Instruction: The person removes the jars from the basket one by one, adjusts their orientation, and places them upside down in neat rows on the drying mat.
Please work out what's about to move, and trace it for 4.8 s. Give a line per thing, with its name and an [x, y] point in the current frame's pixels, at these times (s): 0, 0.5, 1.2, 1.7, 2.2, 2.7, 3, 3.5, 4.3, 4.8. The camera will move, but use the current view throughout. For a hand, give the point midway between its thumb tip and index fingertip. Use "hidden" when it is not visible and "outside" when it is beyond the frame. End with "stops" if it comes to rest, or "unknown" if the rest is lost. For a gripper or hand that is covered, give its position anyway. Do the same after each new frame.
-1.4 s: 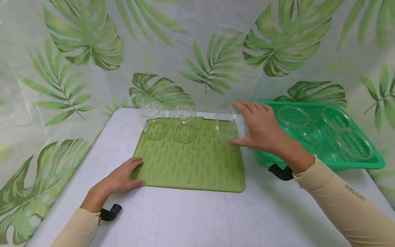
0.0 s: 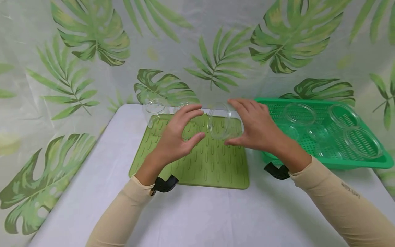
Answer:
clear plastic jar: [228, 123] [226, 128] [223, 131] [223, 130] [226, 130] [227, 130] [228, 130] [231, 130] [233, 131] [229, 132]
left hand: [206, 123] [218, 128] [222, 130] [222, 130] [224, 130] [220, 130] [218, 130] [217, 128] [211, 125] [208, 129]
right hand: [229, 122] [226, 128] [221, 131] [222, 131] [228, 131] [236, 129] [241, 129] [246, 126] stops

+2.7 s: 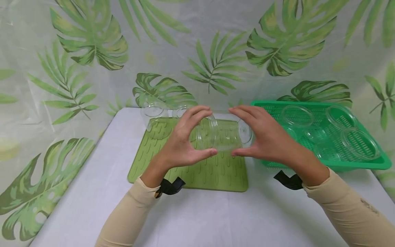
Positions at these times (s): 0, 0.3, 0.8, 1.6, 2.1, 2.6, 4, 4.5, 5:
clear plastic jar: [225, 132] [226, 133] [228, 133] [230, 133] [226, 135] [231, 134] [253, 134] [254, 132] [252, 125]
left hand: [217, 133] [216, 133] [214, 131] [208, 128] [206, 132] [195, 143] [151, 162] [153, 166] [153, 169]
right hand: [233, 132] [238, 132] [244, 129] [243, 128] [243, 130] [250, 126] [267, 132] [264, 129] [259, 119]

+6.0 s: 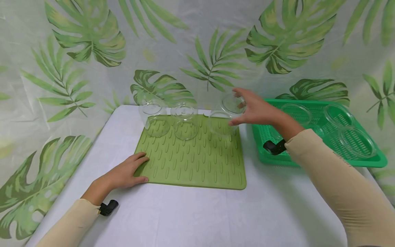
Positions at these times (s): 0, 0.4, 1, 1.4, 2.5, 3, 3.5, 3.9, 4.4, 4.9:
clear plastic jar: [227, 115] [222, 117] [223, 120] [219, 122] stops
right hand: [233, 105] [226, 108] [226, 109] [223, 113] [220, 114] [219, 115] [220, 114] [224, 106] [243, 101] [261, 98]

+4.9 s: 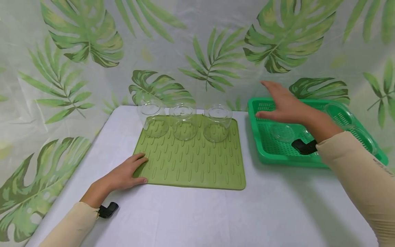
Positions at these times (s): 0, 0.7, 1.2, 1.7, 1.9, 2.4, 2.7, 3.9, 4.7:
clear plastic jar: [288, 123] [288, 123] [288, 123] [288, 123] [288, 123] [288, 122] [287, 122] [293, 108] [301, 101]
right hand: [260, 98] [293, 101] [300, 108] [298, 113] [295, 113] [296, 114] [295, 114] [300, 99] [309, 94]

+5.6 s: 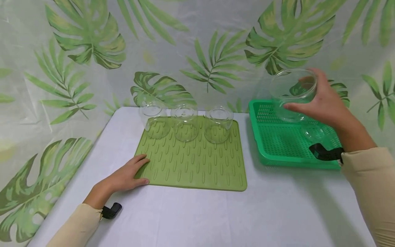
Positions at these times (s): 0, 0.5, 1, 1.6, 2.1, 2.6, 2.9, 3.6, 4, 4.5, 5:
clear plastic jar: [293, 95] [283, 96] [272, 97] [253, 106] [233, 122] [220, 130] [217, 133] [222, 133] [217, 133] [210, 137] [205, 144]
right hand: [297, 85] [282, 90] [271, 96] [256, 107] [236, 120] [218, 130] [215, 133] [218, 134] [213, 134] [207, 138] [204, 144]

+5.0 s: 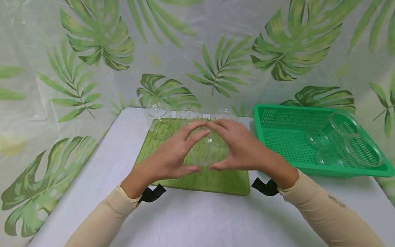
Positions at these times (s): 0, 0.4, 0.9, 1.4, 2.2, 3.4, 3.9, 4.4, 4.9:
clear plastic jar: [210, 146] [210, 148] [212, 151] [215, 152] [215, 145] [216, 136] [229, 139] [231, 142] [222, 141]
left hand: [207, 150] [208, 151] [207, 154] [207, 154] [195, 147] [196, 139] [177, 152] [146, 154] [144, 165]
right hand: [210, 146] [210, 148] [215, 150] [221, 150] [232, 142] [240, 127] [248, 131] [247, 132] [233, 134]

